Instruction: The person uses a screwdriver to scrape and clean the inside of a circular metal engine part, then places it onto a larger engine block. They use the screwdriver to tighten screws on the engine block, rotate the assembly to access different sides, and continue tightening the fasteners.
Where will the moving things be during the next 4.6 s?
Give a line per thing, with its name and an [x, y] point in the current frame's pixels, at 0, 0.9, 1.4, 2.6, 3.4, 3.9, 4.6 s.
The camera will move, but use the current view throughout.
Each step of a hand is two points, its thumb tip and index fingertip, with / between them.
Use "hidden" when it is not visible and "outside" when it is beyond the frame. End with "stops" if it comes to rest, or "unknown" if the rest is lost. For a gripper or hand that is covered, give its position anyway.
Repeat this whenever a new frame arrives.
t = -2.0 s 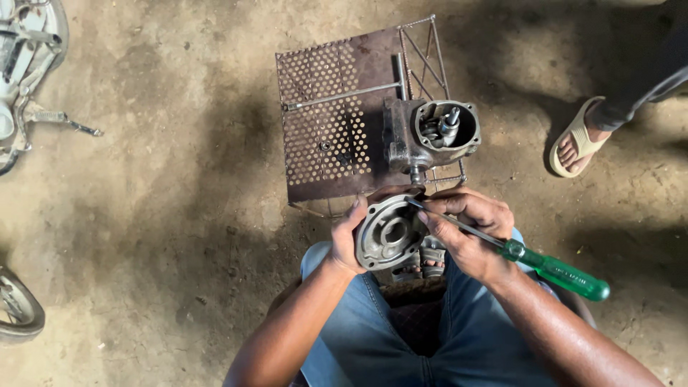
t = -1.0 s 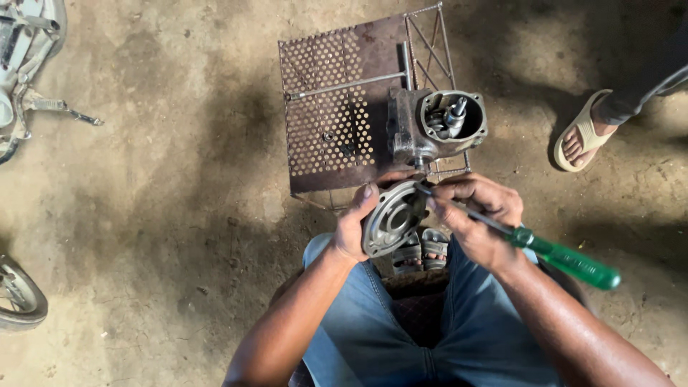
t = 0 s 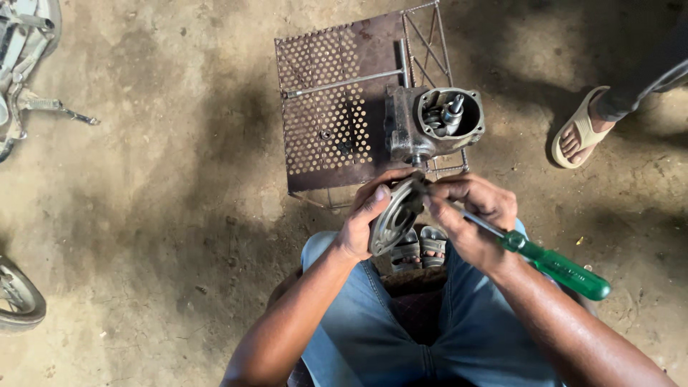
round metal engine cover: [397, 216] [399, 212] [401, 210] [392, 212] [369, 197] [372, 199] [385, 211]
green-handled screwdriver: [513, 241] [512, 242] [515, 238] [523, 225] [503, 237] [502, 247] [510, 237]
left hand: [384, 190]/[413, 175] [394, 187]/[417, 174] [396, 189]/[418, 171] [364, 196]/[405, 168] [314, 163]/[387, 147] [316, 168]/[392, 152] [338, 171]/[404, 168]
right hand: [431, 198]/[435, 193] [424, 212]/[429, 207] [430, 204]/[435, 200] [439, 194]/[444, 195] [424, 202]/[427, 199] [425, 201]/[430, 194] [428, 200]/[429, 193]

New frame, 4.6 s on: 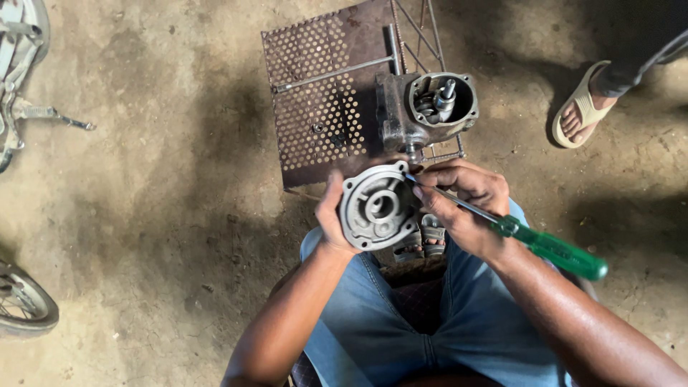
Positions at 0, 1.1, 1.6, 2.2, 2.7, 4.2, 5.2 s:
round metal engine cover: [380, 205] [390, 215] [394, 205] [370, 185] [361, 183] [364, 187] [355, 182]
green-handled screwdriver: [507, 226] [507, 222] [503, 231] [502, 230] [503, 222] [458, 208] [491, 195]
left hand: [330, 167]/[397, 160] [374, 178]/[412, 171] [392, 181]/[407, 166] [329, 153]/[376, 142] [322, 169]/[368, 130] [333, 180]/[365, 136] [312, 167]/[357, 132]
right hand: [423, 192]/[423, 184] [415, 205]/[416, 193] [417, 197]/[422, 191] [420, 194]/[424, 188] [421, 196]/[424, 189] [409, 211]/[413, 204] [424, 206]/[432, 205]

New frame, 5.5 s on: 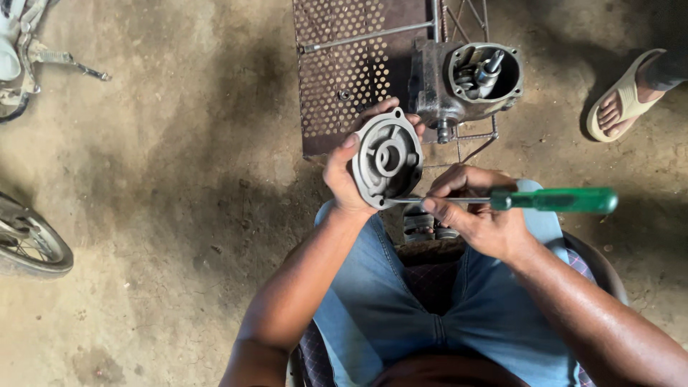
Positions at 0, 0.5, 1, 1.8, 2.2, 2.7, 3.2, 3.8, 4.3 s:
round metal engine cover: [387, 159] [402, 171] [399, 172] [401, 173] [400, 164] [396, 163] [419, 188] [425, 200] [416, 166]
green-handled screwdriver: [500, 200] [481, 212] [475, 196] [488, 194] [474, 174] [537, 133] [533, 169] [511, 197] [496, 182]
left hand: [349, 138]/[392, 102] [392, 129]/[412, 124] [397, 131]/[404, 127] [394, 127]/[401, 131] [398, 140]/[395, 122] [378, 147]/[395, 105] [385, 161]/[435, 131] [417, 187]/[436, 135] [427, 211]/[400, 104]
right hand: [429, 205]/[440, 202] [420, 220]/[419, 207] [414, 213]/[419, 207] [424, 213]/[419, 201] [419, 201]/[426, 202] [485, 163]/[483, 167] [454, 174]/[462, 164] [445, 192]/[443, 176] [458, 184]/[466, 178]

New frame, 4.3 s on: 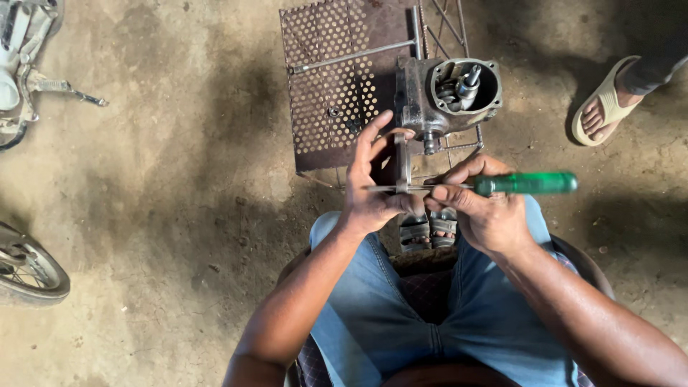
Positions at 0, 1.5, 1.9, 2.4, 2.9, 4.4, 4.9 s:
round metal engine cover: [403, 172] [364, 158] [375, 163] [459, 176] [486, 95] [470, 85] [468, 86]
green-handled screwdriver: [480, 186] outside outside [497, 165] [571, 82] outside outside
left hand: [414, 215]/[387, 113] [403, 190]/[342, 105] [414, 205]/[354, 108] [482, 221]/[462, 100] [478, 152]/[456, 47] [471, 122]/[452, 48] [470, 125]/[451, 50]
right hand: [445, 189]/[453, 182] [480, 205]/[487, 182] [481, 195]/[493, 172] [456, 183]/[458, 174] [532, 78]/[541, 86] outside [516, 1]/outside

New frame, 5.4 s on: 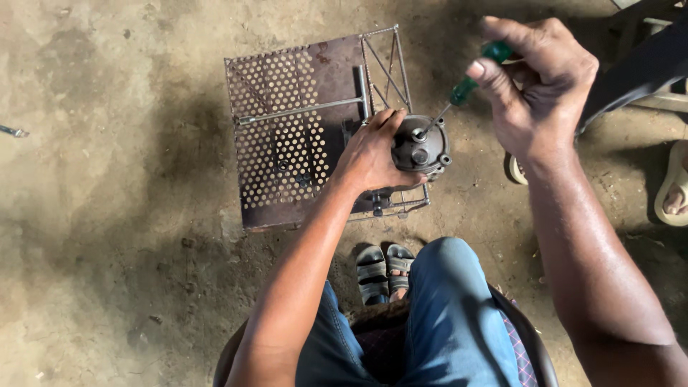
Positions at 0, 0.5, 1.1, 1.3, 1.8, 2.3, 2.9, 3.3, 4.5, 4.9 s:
green-handled screwdriver: [459, 94] [450, 88] [445, 86] [443, 87] [448, 88] [452, 90] [453, 90] [455, 93] [450, 93] [448, 90]
right hand: [467, 66]/[493, 32] [455, 54]/[465, 26] [453, 61]/[465, 36] [462, 49]/[465, 30] [462, 47]/[469, 34] [459, 66]/[477, 36] [469, 56]/[481, 28] [457, 58]/[476, 29] [459, 61]/[469, 37] [462, 54]/[471, 25]

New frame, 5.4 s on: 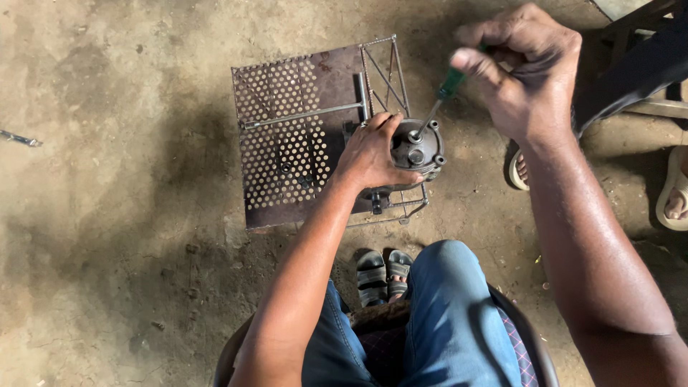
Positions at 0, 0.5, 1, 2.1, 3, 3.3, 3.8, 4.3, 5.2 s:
right hand: [454, 56]/[466, 40] [450, 71]/[461, 40] [444, 69]/[460, 31] [439, 70]/[455, 33] [441, 69]/[452, 44] [437, 67]/[445, 39] [457, 60]/[459, 41] [443, 64]/[455, 38] [437, 74]/[452, 47]

